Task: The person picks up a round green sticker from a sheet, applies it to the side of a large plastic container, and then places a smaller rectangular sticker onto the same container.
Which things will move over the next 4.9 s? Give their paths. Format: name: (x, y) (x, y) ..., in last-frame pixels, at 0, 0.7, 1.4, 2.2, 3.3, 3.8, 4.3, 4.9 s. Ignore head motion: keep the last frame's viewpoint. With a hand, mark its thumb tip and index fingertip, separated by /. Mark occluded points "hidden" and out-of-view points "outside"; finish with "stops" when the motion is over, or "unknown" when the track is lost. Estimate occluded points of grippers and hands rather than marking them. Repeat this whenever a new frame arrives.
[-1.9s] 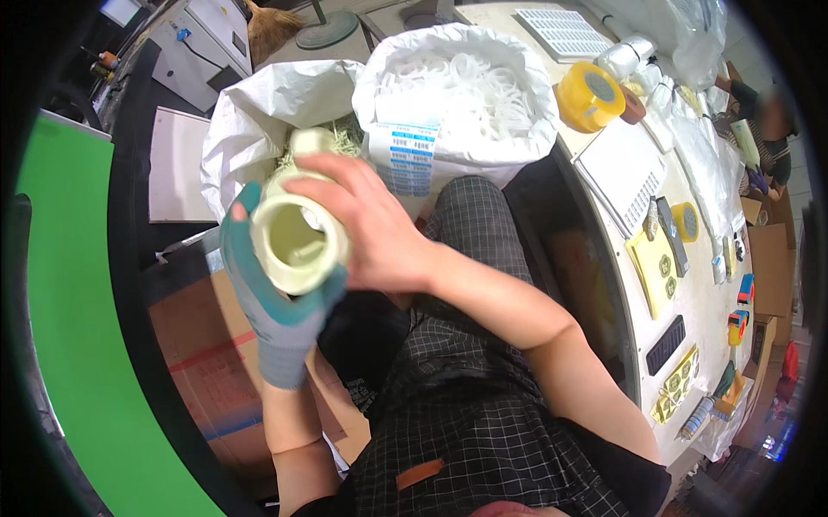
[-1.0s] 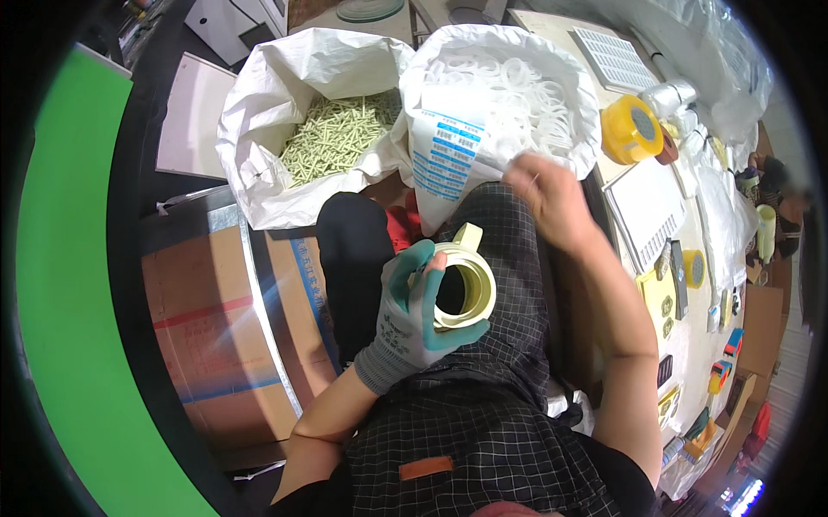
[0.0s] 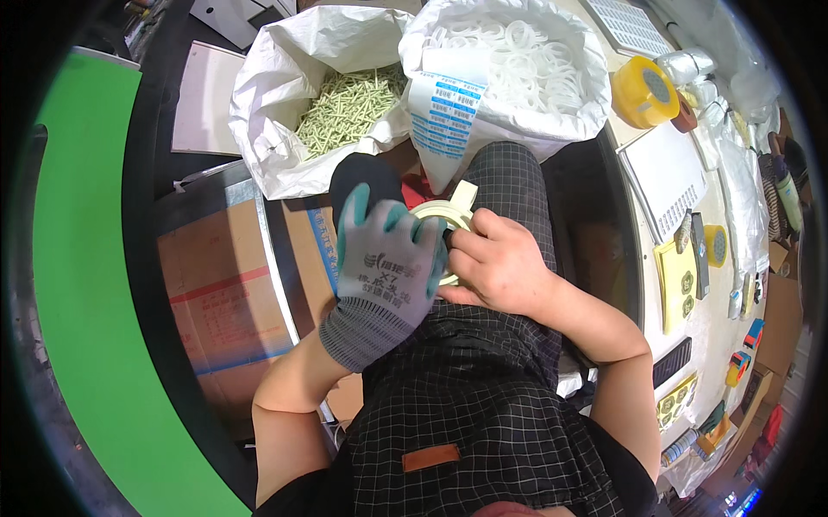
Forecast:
pale green plastic jug with handle: (442, 230) (484, 264) (470, 275) (451, 236) (495, 269) (527, 232) stops
small blade with wrapped handle: (683, 231) (683, 231) (683, 231) (683, 231) (683, 231) (684, 222) (691, 205) (689, 206)
left hand: (432, 252)/(425, 225) (475, 300)/(479, 269) (441, 100)/(432, 90) (376, 219)/(374, 209) (462, 290)/(463, 251) (610, 260)/(635, 223) (631, 262)/(651, 226) (632, 265)/(653, 229)
right hand: (450, 290)/(463, 260) (521, 322)/(562, 260) (526, 336)/(537, 271) (493, 320)/(519, 260) (451, 188)/(458, 165) (678, 224)/(687, 211) (688, 214)/(692, 207) (688, 206)/(693, 206)

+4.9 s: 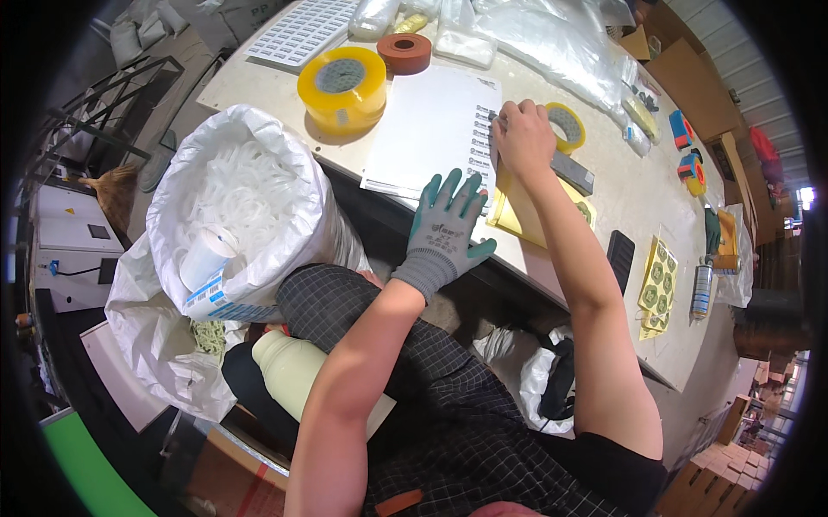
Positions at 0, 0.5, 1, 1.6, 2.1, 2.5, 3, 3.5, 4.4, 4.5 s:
pale green plastic jug with handle: (298, 375) (298, 375) (317, 397) (325, 398) (323, 398) (334, 391) (315, 408) (316, 402) (303, 380) (303, 380)
small blade with wrapped handle: (499, 124) (449, 129) (330, 371) (334, 388) (332, 387) (344, 340) (342, 404) (519, 276) (608, 200) (607, 199)
small rectangular logo sticker: (483, 114) (427, 120) (307, 380) (315, 397) (314, 395) (325, 383) (285, 412) hidden hidden hidden
round green sticker: (556, 207) (556, 207) (556, 207) (556, 207) (556, 207) (556, 207) (556, 207) (556, 207) (607, 168) (603, 169)
left hand: (490, 243)/(481, 190) (493, 257)/(478, 208) (334, 414)/(303, 407) (364, 426)/(345, 423) (364, 425)/(334, 419) (360, 419)/(334, 406) (268, 403)/(244, 389) (257, 344)/(234, 322) (534, 275)/(541, 232) (534, 274)/(541, 232)
right hand: (499, 123)/(504, 117) (454, 146)/(441, 125) (338, 377)/(308, 374) (344, 392)/(307, 394) (343, 391)/(304, 392) (357, 349)/(321, 341) (344, 411)/(323, 393) (501, 279)/(503, 261) (599, 198)/(603, 180) (595, 201)/(599, 182)

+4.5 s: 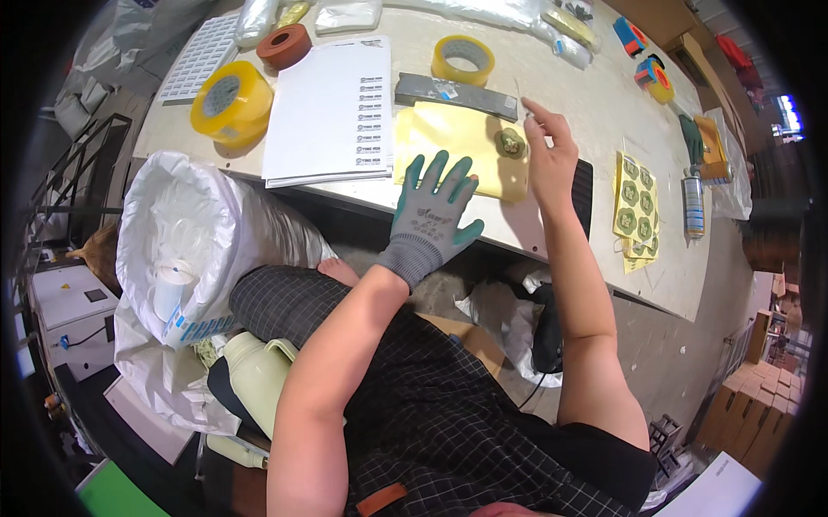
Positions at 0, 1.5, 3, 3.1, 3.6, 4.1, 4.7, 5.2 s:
pale green plastic jug with handle: (261, 379) (271, 412) outside stops
pale green plastic jug with handle: (237, 450) (237, 450) (237, 450) (237, 450) (234, 446) (232, 471) (264, 427) (250, 437)
small blade with wrapped handle: (534, 120) (281, 415) (433, 104) (418, 124) (398, 135) (371, 151) stops
round green sticker: (517, 88) (261, 425) hidden hidden hidden hidden hidden hidden
left hand: (476, 223)/(471, 176) (277, 407)/(279, 402) (277, 410)/(270, 411) (272, 429)/(270, 433) (251, 430)/(245, 450) (248, 487)/(239, 497) (250, 409)/(232, 394) (313, 426)/(289, 423)
right hand: (520, 126)/(519, 103) (303, 406)/(283, 384) (433, 86)/(442, 55) (416, 99)/(422, 65) (340, 303)/(313, 284) (276, 403)/(253, 386) (331, 407)/(325, 396) (300, 426)/(253, 414)

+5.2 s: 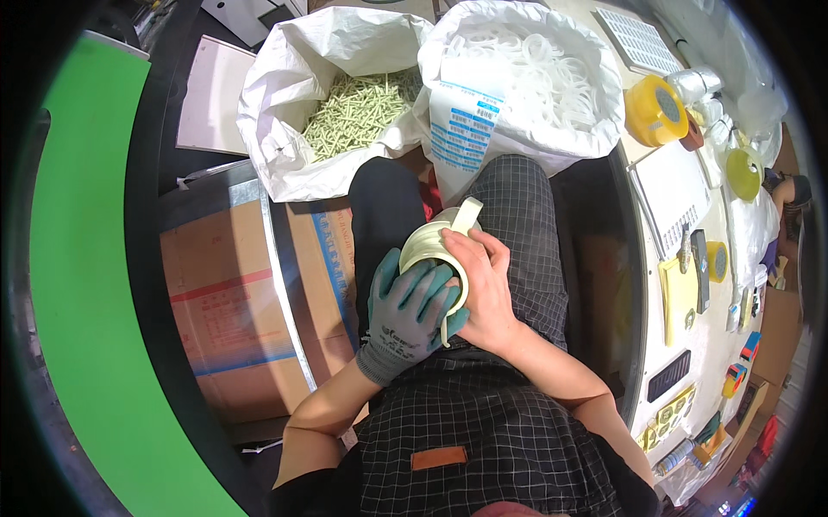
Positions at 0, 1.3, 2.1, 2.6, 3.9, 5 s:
pale green plastic jug with handle: (436, 252) (464, 253) (464, 233) (459, 231) (478, 258) (472, 243)
translucent white sealing ring: hidden (537, 119) (467, 216) (458, 228) hidden hidden
left hand: (460, 308)/(452, 282) (488, 296)/(455, 228) (471, 271)/(459, 238) (467, 267)/(453, 230) (522, 318)/(521, 296) (402, 136)/(394, 122)
right hand: (438, 291)/(447, 238) (535, 126)/(533, 118) (478, 267)/(480, 237) (471, 294)/(477, 267) (542, 281)/(534, 280) (508, 336)/(543, 258)

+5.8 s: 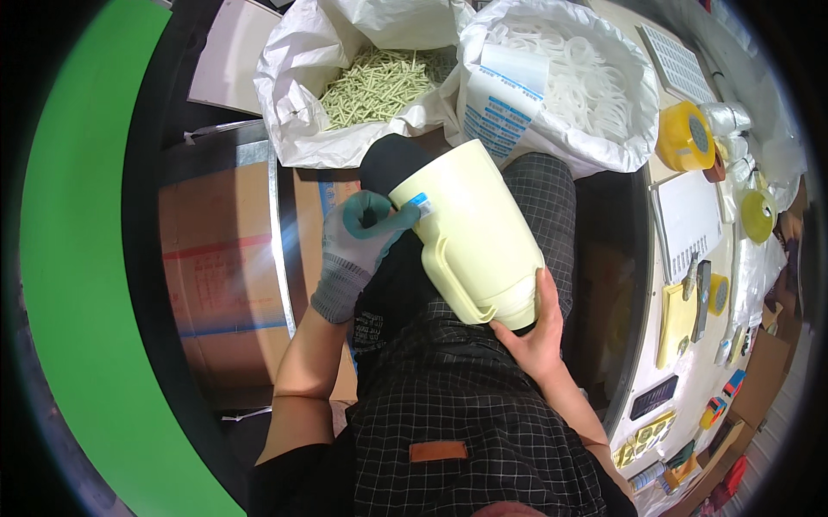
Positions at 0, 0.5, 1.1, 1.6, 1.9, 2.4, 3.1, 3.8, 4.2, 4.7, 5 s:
pale green plastic jug with handle: (472, 233) (497, 267) (469, 211) (469, 211) (469, 211) (469, 211) (478, 239) (475, 242) (474, 240) (473, 242) (463, 242)
small blade with wrapped handle: (690, 278) (690, 278) (686, 268) (696, 257) (694, 255) (706, 249) (528, 258) (524, 260) (526, 259) (530, 247) (497, 266)
small rectangular logo sticker: hidden hidden hidden (698, 239) (698, 239) (709, 230) (501, 234) (496, 231) (500, 229) (497, 224) (459, 211)
left hand: (400, 216)/(390, 208) (425, 287)/(423, 253) (607, 287)/(634, 248) (640, 297)/(662, 266) (639, 297)/(660, 266) (638, 302)/(658, 269) (481, 290)/(481, 264) (469, 294)/(471, 265) (476, 291)/(487, 257) (468, 280)/(483, 245) (465, 150)/(468, 118)
right hand: (495, 324)/(541, 264) (548, 221)/(556, 193) (682, 268)/(690, 262) (694, 258)/(696, 256) (693, 254)/(696, 253) (705, 251)/(710, 234) (517, 271)/(510, 236) (511, 272)/(504, 236) (514, 271)/(511, 232) (519, 257)/(527, 225) (490, 274)/(502, 240)

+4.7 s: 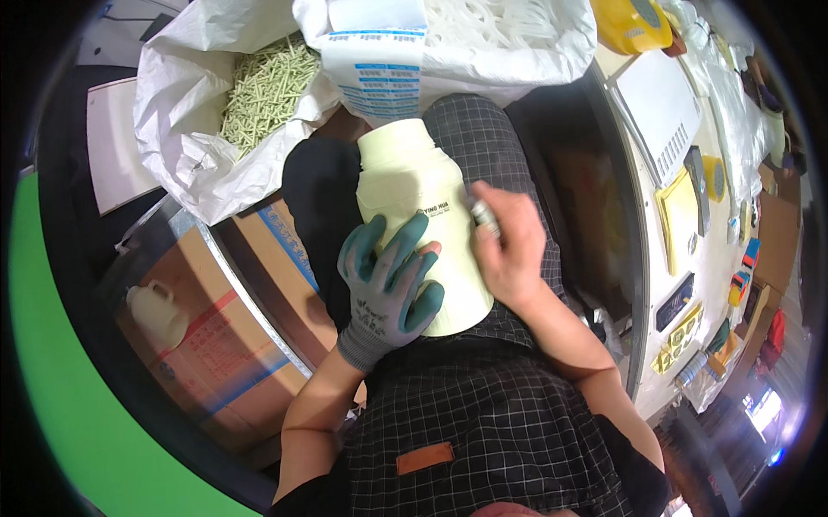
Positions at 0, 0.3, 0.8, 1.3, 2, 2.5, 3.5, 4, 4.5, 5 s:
pale green plastic jug with handle: (420, 226) (406, 238) (417, 238) (426, 197) (426, 197) (426, 197) (427, 236) (425, 230) (722, 137) (774, 142)
blue and white barcode sticker: hidden hidden (463, 284) hidden hidden (521, 300) (470, 295) (450, 292) hidden hidden
small blade with wrapped handle: (484, 216) (452, 259) (666, 269) (671, 266) (708, 280) (616, 251) (485, 264) (448, 273) (752, 209) (676, 225)
small rectangular logo sticker: (433, 209) (380, 221) hidden hidden hidden hidden hidden hidden hidden hidden
round green sticker: (694, 246) (694, 246) (694, 246) (694, 246) (715, 254) (577, 201) (410, 239) (392, 239) hidden hidden
left hand: (427, 279)/(427, 239) (359, 141)/(347, 99) (423, 126)/(410, 71) (639, 272)/(665, 249) (638, 282)/(669, 255) (589, 217)/(579, 202) (403, 245)/(393, 250) (351, 257)/(347, 273) (343, 250)/(337, 270) (333, 249)/(326, 273)
right hand: (476, 230)/(471, 194) (447, 267)/(444, 229) (657, 257)/(668, 248) (671, 263)/(676, 257) (702, 278)/(716, 266) (602, 255)/(610, 236) (469, 272)/(478, 235) (464, 307)/(455, 261) (741, 189)/(759, 187) (659, 217)/(683, 215)

